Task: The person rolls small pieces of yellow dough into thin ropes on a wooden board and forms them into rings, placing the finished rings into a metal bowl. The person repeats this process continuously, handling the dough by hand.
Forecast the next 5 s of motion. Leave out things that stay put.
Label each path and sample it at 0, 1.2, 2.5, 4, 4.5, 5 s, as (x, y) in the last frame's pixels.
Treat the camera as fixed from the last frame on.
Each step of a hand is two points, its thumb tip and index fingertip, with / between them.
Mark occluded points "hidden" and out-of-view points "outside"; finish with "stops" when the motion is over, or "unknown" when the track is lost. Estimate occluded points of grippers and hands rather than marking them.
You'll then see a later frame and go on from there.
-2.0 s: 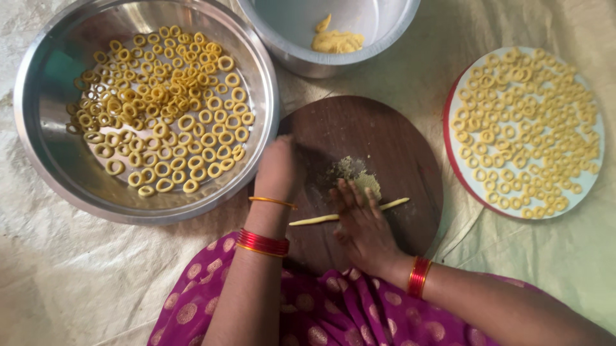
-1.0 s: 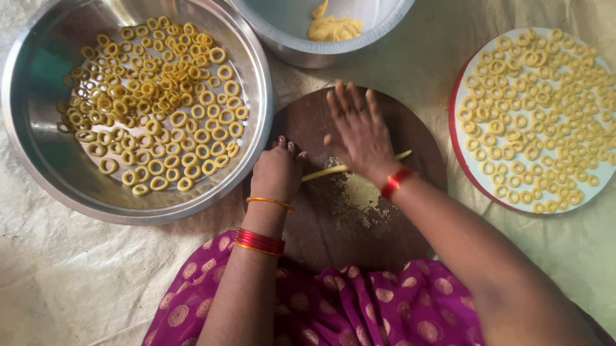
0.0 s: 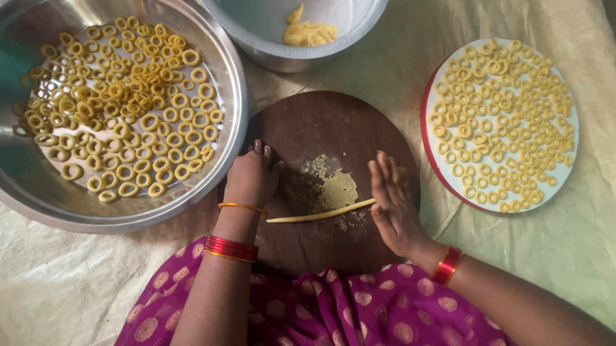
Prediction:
thin yellow dough rope: (330, 214) (327, 172) (326, 190) (327, 163) (327, 169) (334, 207)
left hand: (280, 163)/(267, 147) (280, 156)/(270, 153) (284, 152)/(272, 142) (275, 126)/(268, 141) (267, 117)/(258, 150) (258, 112)/(255, 145)
right hand: (370, 214)/(372, 165) (351, 157)/(356, 112) (319, 174)/(322, 132) (290, 141)/(286, 97) (280, 167)/(277, 123) (292, 234)/(287, 188)

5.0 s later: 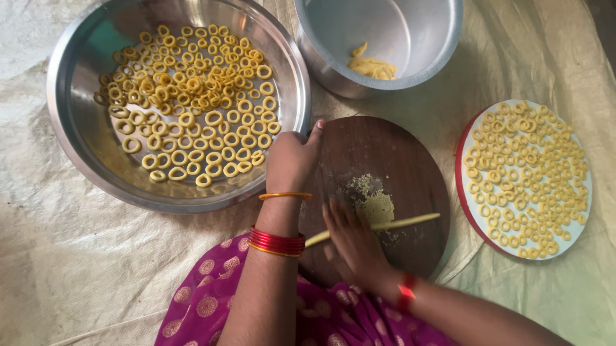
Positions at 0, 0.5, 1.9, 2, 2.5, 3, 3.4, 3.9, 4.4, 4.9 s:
thin yellow dough rope: (371, 228) (373, 236) (368, 223) (368, 203) (365, 223) (368, 187) (374, 212) (382, 231) (378, 190) (380, 206)
left hand: (321, 127)/(306, 157) (312, 101)/(292, 119) (318, 94)/(290, 123) (319, 97)/(288, 118) (326, 105)/(293, 123) (327, 115)/(292, 134) (343, 148)/(311, 172) (326, 154)/(295, 178) (326, 171)/(304, 183) (328, 175)/(308, 185)
right hand: (324, 247)/(327, 202) (318, 263)/(316, 225) (300, 230)/(301, 201) (292, 201)/(301, 166) (314, 249)/(321, 215) (322, 172)/(336, 132) (330, 206)/(337, 168) (351, 247)/(358, 205) (372, 166)/(388, 129) (387, 178)/(400, 143)

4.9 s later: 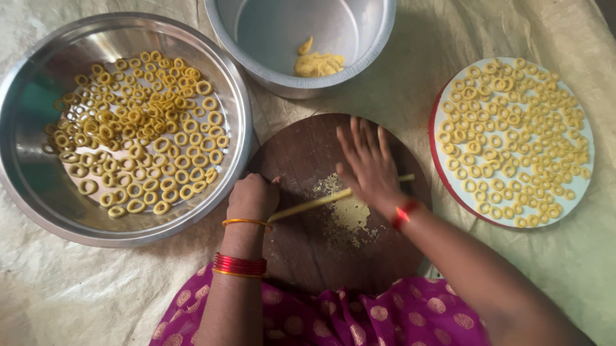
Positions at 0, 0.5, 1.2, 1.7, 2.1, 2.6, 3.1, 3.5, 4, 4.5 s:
thin yellow dough rope: (337, 196) (346, 232) (348, 239) (340, 201) (333, 188) (346, 207) (332, 169) (342, 197) (348, 201) (354, 203)
left hand: (279, 177)/(264, 190) (282, 177)/(266, 193) (282, 177)/(266, 185) (281, 174)/(262, 186) (281, 176)/(261, 185) (284, 174)/(264, 183) (284, 166)/(267, 181) (283, 162)/(267, 179) stops
right hand: (338, 168)/(344, 129) (367, 229)/(366, 185) (378, 232)/(370, 195) (369, 205)/(370, 164) (369, 150)/(362, 120) (392, 213)/(388, 169) (304, 152)/(305, 111) (330, 217)/(313, 184) (333, 223)/(318, 185) (311, 265)/(304, 243)

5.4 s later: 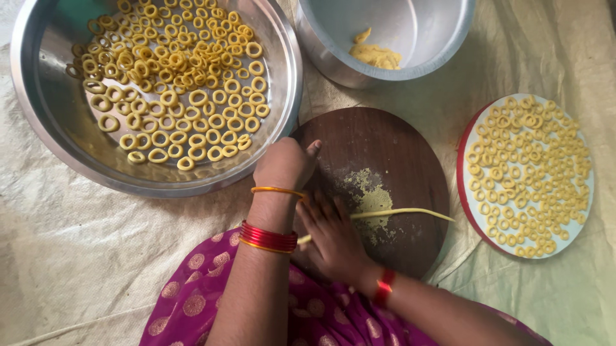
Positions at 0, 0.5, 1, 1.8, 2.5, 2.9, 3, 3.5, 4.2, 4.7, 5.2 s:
thin yellow dough rope: (371, 214) (366, 208) (371, 187) (368, 201) (359, 187) (365, 175) (365, 167) (372, 193) (372, 193) (369, 198) (372, 183)
left hand: (317, 143)/(293, 158) (295, 101)/(281, 123) (289, 95)/(282, 125) (289, 93)/(279, 125) (307, 110)/(288, 125) (319, 128)/(297, 141) (320, 138)/(297, 145) (313, 190)/(311, 187) (310, 184)/(307, 187) (285, 196)/(278, 204) (288, 192)/(281, 200)
right hand: (301, 236)/(301, 195) (292, 254)/(294, 207) (275, 217)/(277, 185) (287, 251)/(278, 215) (358, 182)/(372, 142) (368, 145)/(380, 111) (368, 138)/(381, 103) (427, 197)/(429, 185) (439, 205)/(439, 198) (430, 204)/(439, 194) (375, 158)/(392, 123)

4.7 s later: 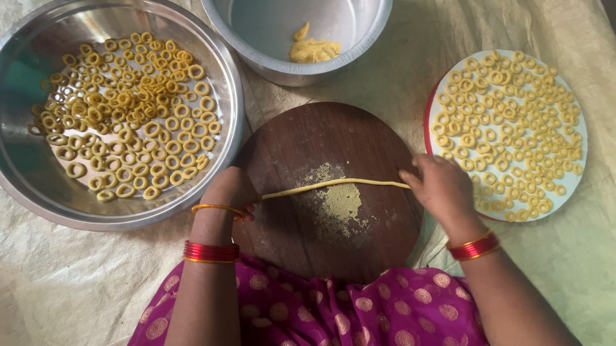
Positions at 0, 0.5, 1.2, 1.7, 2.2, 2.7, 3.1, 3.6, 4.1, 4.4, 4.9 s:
thin yellow dough rope: (337, 182) (335, 166) (338, 177) (337, 172) (337, 192) (333, 184) (335, 165) (336, 179) (333, 196) (339, 191) (329, 190)
left hand: (256, 197)/(249, 207) (256, 194)/(250, 203) (254, 192)/(252, 203) (254, 192)/(252, 200) (251, 201)/(246, 210) (245, 198)/(243, 197) (246, 191)/(241, 193) (243, 190)/(240, 187) (238, 189)/(236, 186) (239, 185)/(236, 182) (238, 183)/(234, 180)
right hand: (401, 174)/(408, 162) (332, 141)/(342, 103) (346, 158)/(358, 117) (373, 139)/(385, 104) (343, 212)/(344, 168) (311, 187)/(317, 143) (312, 136)/(325, 99) (319, 165)/(326, 128) (324, 218)/(327, 172) (286, 185)/(290, 145) (298, 196)/(295, 151)

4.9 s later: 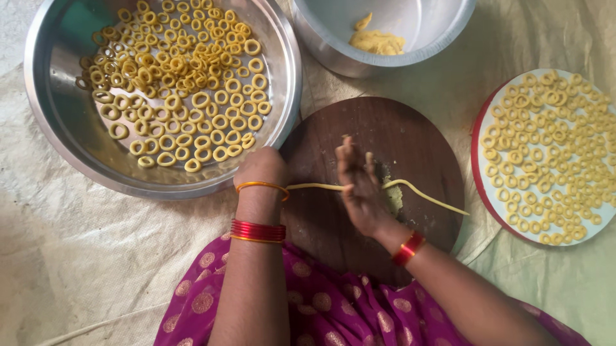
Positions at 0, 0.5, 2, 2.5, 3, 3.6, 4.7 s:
thin yellow dough rope: (371, 187) (376, 164) (364, 177) (374, 196) (375, 186) (407, 144) (410, 160)
left hand: (277, 167)/(272, 163) (274, 165)/(269, 164) (273, 145)/(257, 154) (315, 163)/(313, 164) (322, 187)/(319, 186) (341, 153)/(340, 156) (301, 162)/(296, 160)
right hand: (343, 188)/(344, 143) (311, 142)/(321, 100) (280, 176)/(295, 130) (419, 207)/(420, 195) (428, 209)/(436, 203) (457, 179)/(457, 171) (343, 160)/(350, 113)

